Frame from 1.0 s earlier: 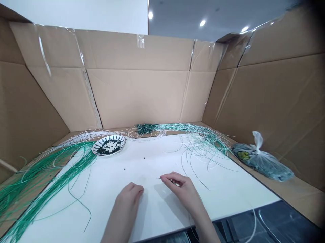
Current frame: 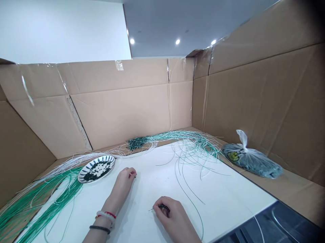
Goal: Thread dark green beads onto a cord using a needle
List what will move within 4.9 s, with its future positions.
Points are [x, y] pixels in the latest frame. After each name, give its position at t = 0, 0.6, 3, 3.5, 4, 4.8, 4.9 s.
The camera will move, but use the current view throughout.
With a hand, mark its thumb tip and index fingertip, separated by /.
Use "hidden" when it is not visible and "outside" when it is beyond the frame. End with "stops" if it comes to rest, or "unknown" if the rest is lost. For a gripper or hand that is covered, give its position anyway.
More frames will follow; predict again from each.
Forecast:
green cord strung with dark green beads: [165, 209] [165, 208] hidden hidden outside outside outside
left hand: [140, 173]/[137, 175] [138, 176]/[136, 178] outside outside outside outside outside

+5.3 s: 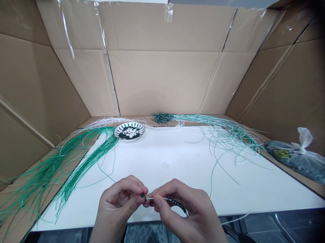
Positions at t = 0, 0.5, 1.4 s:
left hand: [144, 194]/[140, 194] [144, 193]/[141, 193] [149, 183]/[144, 185]
right hand: [155, 199]/[151, 207] [157, 199]/[150, 207] [161, 197]/[156, 203]

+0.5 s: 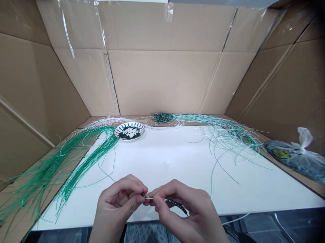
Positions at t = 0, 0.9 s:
left hand: [144, 193]/[141, 193] [149, 183]/[144, 185]
right hand: [157, 200]/[150, 207] [162, 197]/[156, 204]

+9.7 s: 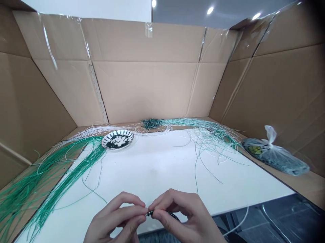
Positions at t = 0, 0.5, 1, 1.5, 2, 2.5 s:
green cord strung with dark green beads: [170, 214] [165, 208] [144, 192] [131, 187] [143, 196] [134, 195]
right hand: [154, 210]/[152, 219] [147, 204]/[142, 208] [143, 223]/[146, 189] [152, 185]/[153, 190] [147, 195]/[145, 199] [152, 184]/[155, 194]

